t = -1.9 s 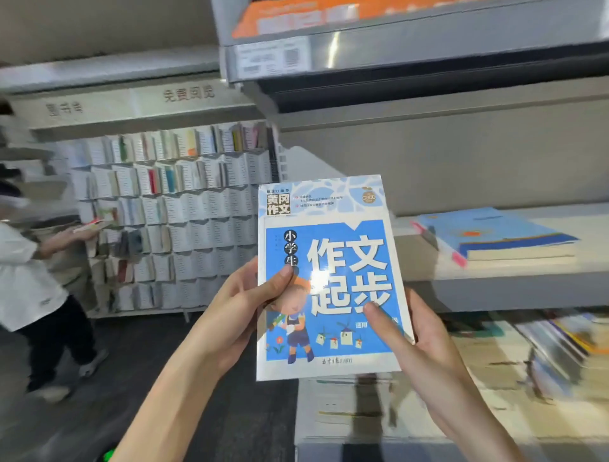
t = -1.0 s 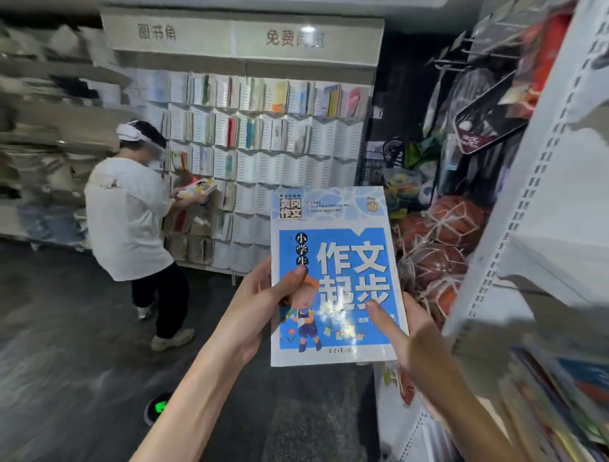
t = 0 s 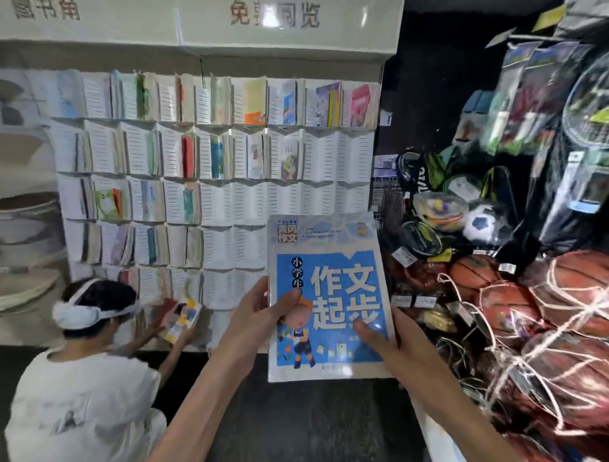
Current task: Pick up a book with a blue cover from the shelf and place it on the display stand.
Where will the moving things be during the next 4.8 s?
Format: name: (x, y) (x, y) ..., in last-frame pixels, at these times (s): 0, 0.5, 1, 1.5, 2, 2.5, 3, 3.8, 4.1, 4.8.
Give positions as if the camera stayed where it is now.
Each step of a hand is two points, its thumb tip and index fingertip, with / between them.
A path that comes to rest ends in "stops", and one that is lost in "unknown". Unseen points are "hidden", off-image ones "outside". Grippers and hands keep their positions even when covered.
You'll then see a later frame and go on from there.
blue and white book bundle (作文起步): (328, 297) (324, 215) (327, 181) (315, 165) (324, 153) (325, 153) (326, 152) (319, 150) (319, 150) hidden
left hand: (299, 292)/(297, 280) (312, 224)/(311, 221) (314, 191)/(314, 193) (309, 177)/(310, 178) (319, 162)/(313, 155) (323, 175)/(319, 161) (325, 173)/(322, 157) (329, 180)/(329, 178) (350, 191)/(349, 190) (504, 321)/(499, 316)
right hand: (357, 322)/(354, 301) (341, 238)/(343, 233) (338, 195)/(338, 195) (328, 176)/(329, 177) (332, 159)/(334, 160) (330, 163)/(333, 163) (333, 169)/(339, 168) (346, 181)/(349, 178) (366, 189)/(369, 186) (559, 374)/(564, 366)

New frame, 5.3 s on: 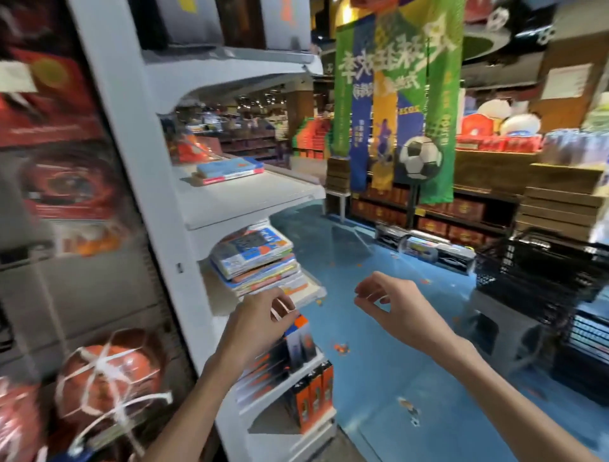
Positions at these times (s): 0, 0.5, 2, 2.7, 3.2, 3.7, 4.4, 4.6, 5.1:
light blue book bundle (爱的教育): (228, 171) (228, 171) (228, 171) (229, 172) (230, 169) (240, 153) (303, 158) (335, 174) (394, 213)
left hand: (299, 312)/(291, 312) (358, 235)/(353, 234) (267, 148)/(263, 150) (256, 168)/(250, 170) (254, 152)/(251, 163) (262, 145)/(261, 147) (332, 151)/(322, 150) (369, 162)/(359, 161) (434, 195)/(425, 195)
right hand: (357, 302)/(361, 296) (402, 227)/(404, 224) (268, 158)/(266, 156) (250, 151)/(236, 158) (245, 152)/(235, 152) (256, 139)/(250, 136) (312, 152)/(314, 150) (341, 163)/(335, 169) (395, 191)/(394, 196)

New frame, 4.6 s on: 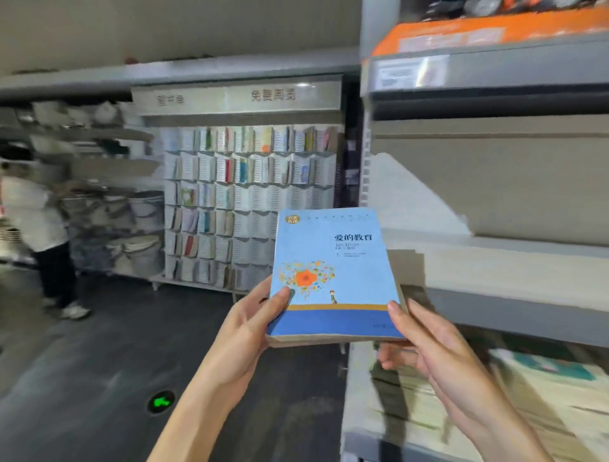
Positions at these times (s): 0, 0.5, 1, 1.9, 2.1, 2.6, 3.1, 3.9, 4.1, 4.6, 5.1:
light blue book bundle (爱的教育): (333, 274) (190, 271) (232, 229) (269, 194) (281, 191) (304, 181) (312, 174) (327, 172) stops
left hand: (291, 293)/(307, 275) (161, 289)/(176, 274) (216, 235)/(223, 233) (262, 199)/(263, 198) (274, 194)/(277, 196) (299, 181)/(300, 183) (306, 179)/(307, 175) (322, 177)/(323, 173) (322, 178)/(323, 174) (321, 179)/(324, 167) (325, 179)/(324, 169)
right hand: (390, 312)/(377, 302) (220, 297)/(220, 289) (253, 239)/(251, 244) (283, 200)/(280, 205) (294, 196)/(291, 201) (314, 184)/(312, 187) (319, 182)/(319, 181) (330, 180)/(333, 178) stops

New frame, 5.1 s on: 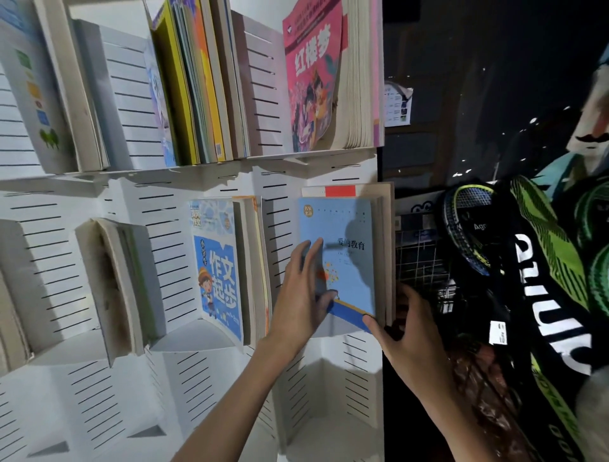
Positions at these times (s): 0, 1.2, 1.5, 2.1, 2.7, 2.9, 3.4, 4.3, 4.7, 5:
light blue book bundle (爱的教育): (343, 259) hidden hidden hidden hidden hidden hidden (329, 282) stops

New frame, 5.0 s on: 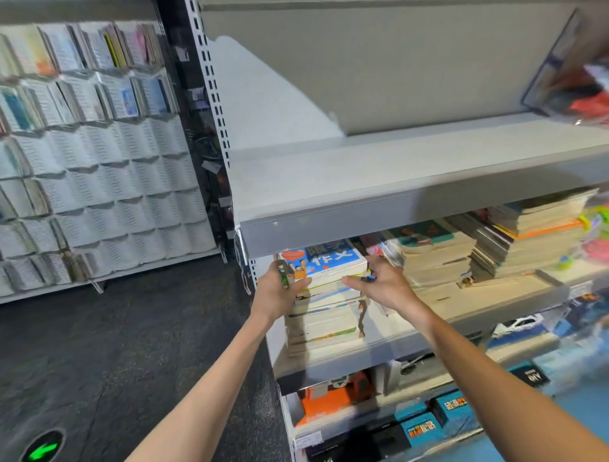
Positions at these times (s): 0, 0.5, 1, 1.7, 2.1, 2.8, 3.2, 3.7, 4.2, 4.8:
blue and white book bundle (300 限字作文): (322, 261) (320, 275) (323, 304) (264, 376) (120, 390) outside outside outside outside (13, 165)
left hand: (308, 279)/(289, 265) (308, 298)/(289, 284) (298, 320)/(302, 323) (237, 413)/(238, 392) (70, 430)/(83, 417) outside outside outside outside (3, 173)/(7, 175)
right hand: (337, 279)/(356, 267) (359, 288)/(372, 283) (361, 312)/(371, 306) (313, 389)/(320, 355) (139, 405)/(174, 377) (26, 336)/(33, 328) (3, 263)/(3, 260) (1, 232)/(4, 232) (16, 196)/(20, 195) (30, 171)/(32, 170)

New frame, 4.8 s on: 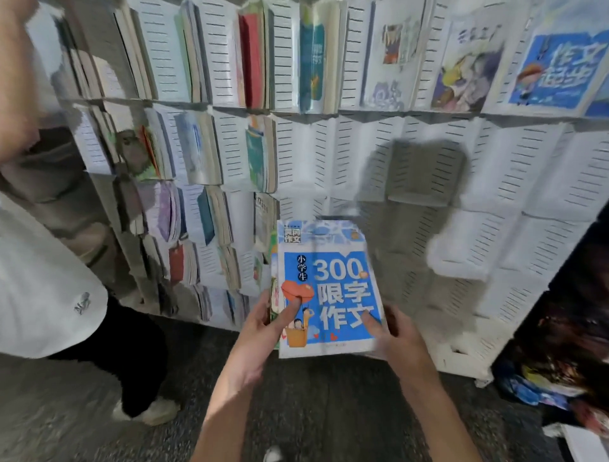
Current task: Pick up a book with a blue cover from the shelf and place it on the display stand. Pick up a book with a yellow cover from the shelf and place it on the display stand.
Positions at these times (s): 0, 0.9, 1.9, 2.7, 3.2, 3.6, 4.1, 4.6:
blue and white book bundle (300 限字作文): (326, 289) (313, 167) (320, 149) (310, 151) hidden hidden hidden hidden
left hand: (297, 305)/(292, 288) (294, 184)/(294, 169) (325, 179)/(308, 157) (328, 209)/(323, 205) (464, 372)/(457, 356) unknown
right hand: (361, 316)/(363, 308) (321, 181)/(325, 180) (328, 177)/(333, 171) (352, 216)/(361, 211) outside unknown

